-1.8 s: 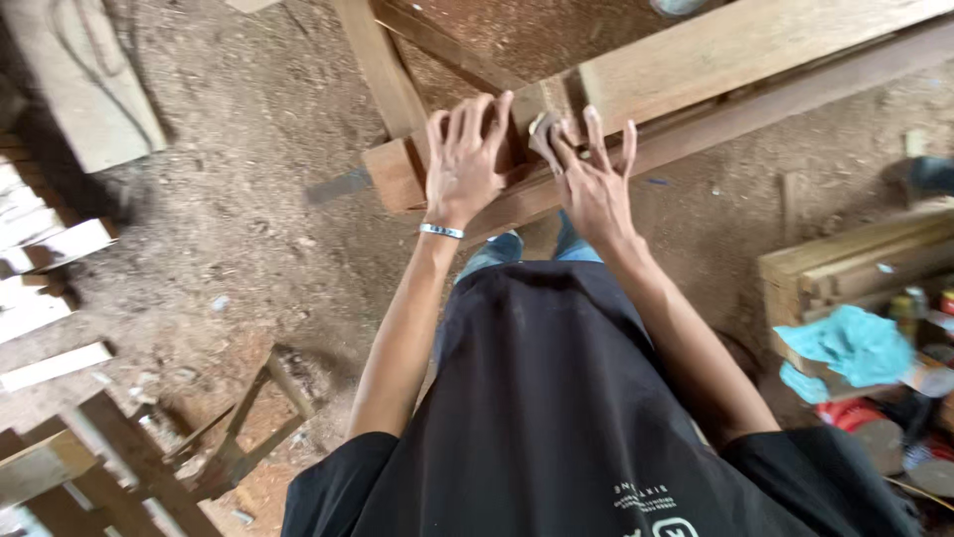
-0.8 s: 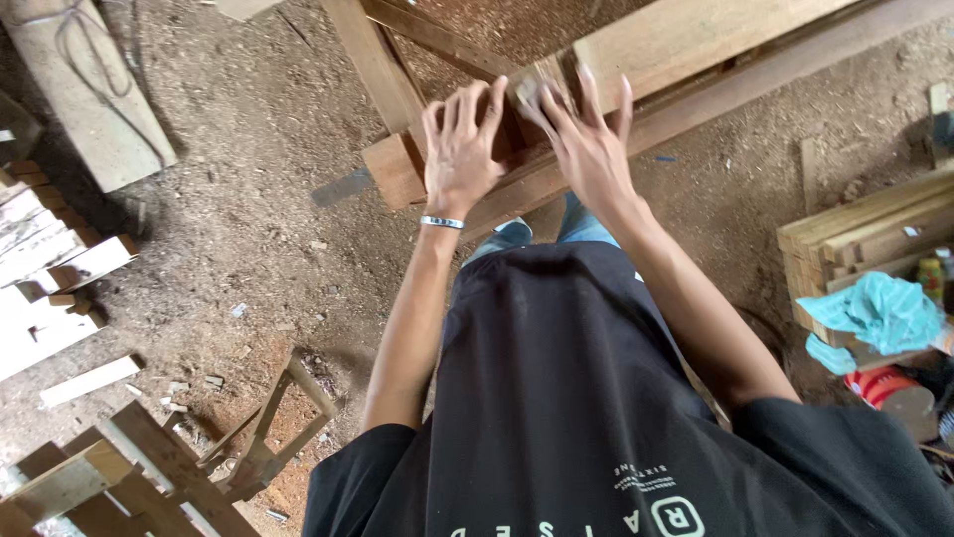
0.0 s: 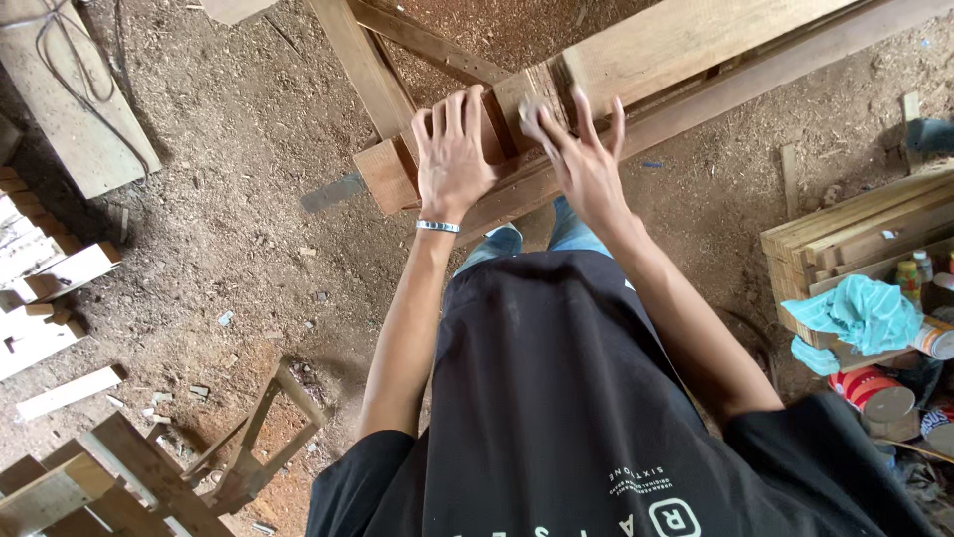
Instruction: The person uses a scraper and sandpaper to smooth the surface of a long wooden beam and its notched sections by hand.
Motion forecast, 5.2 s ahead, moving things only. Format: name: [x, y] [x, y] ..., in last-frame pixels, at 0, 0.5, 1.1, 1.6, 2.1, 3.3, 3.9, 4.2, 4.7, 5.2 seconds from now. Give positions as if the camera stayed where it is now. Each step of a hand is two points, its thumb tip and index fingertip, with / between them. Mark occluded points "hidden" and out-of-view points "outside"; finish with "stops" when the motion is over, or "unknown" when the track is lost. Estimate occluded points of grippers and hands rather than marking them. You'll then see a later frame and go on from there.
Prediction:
folded brown sandpaper: [534, 118] [533, 110] [531, 109] [519, 80] [544, 129] [540, 98] [522, 61] [549, 112] [555, 98] [554, 106]
left hand: [495, 163]/[473, 80] [496, 164]/[473, 78] [489, 166]/[472, 82] [500, 156]/[471, 81] [515, 155]/[478, 76] [533, 154]/[478, 78] [528, 149]/[473, 75] [524, 155]/[475, 68] stops
right hand: [549, 139]/[530, 111] [547, 134]/[533, 103] [549, 128]/[534, 100] [550, 99]/[517, 79] [553, 155]/[553, 121] [549, 130]/[551, 80] [540, 101]/[537, 53] [559, 144]/[555, 99] [570, 113]/[567, 82] [561, 121]/[557, 86]

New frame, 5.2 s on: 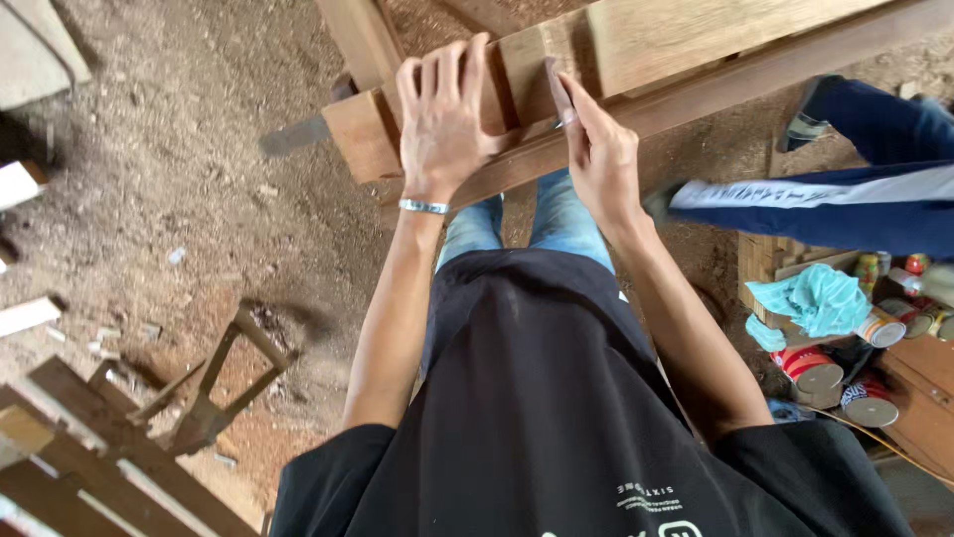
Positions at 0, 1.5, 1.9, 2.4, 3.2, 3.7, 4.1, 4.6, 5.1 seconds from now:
folded brown sandpaper: [558, 87] [511, 85] [502, 105] [483, 90] [498, 110] [483, 122] [540, 108] [462, 179] [396, 120]
left hand: [513, 131]/[475, 29] [513, 129]/[448, 21] [495, 128]/[456, 25] [489, 125]/[447, 32] [476, 142]/[451, 34] [464, 128]/[444, 38] [492, 154]/[443, 51] [465, 178]/[460, 148] [417, 140]/[381, 101]
right hand: [564, 105]/[562, 65] [546, 140]/[514, 79] [537, 146]/[505, 96] [519, 146]/[483, 90] [527, 150]/[494, 96] [517, 166]/[483, 115] [570, 128]/[556, 103] [491, 163]/[478, 132] outside

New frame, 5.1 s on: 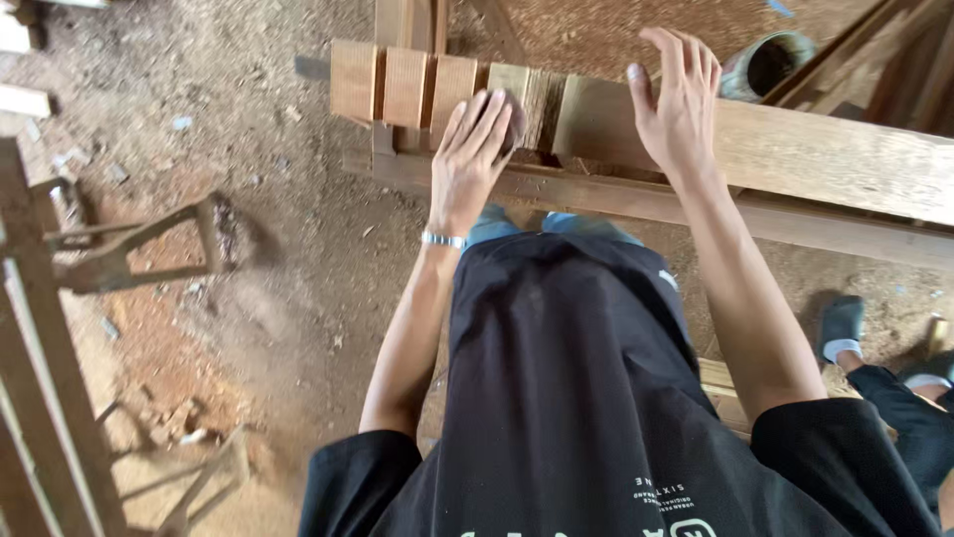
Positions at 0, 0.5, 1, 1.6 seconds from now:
folded brown sandpaper: [507, 119] [513, 102] [510, 97] [517, 59]
left hand: [508, 145]/[510, 97] [542, 111]/[510, 59] [515, 123]/[521, 90] [529, 90]/[521, 54]
right hand: [639, 67]/[647, 39] [622, 59]/[630, 47] [628, 53]/[635, 48] [626, 59]/[634, 58]

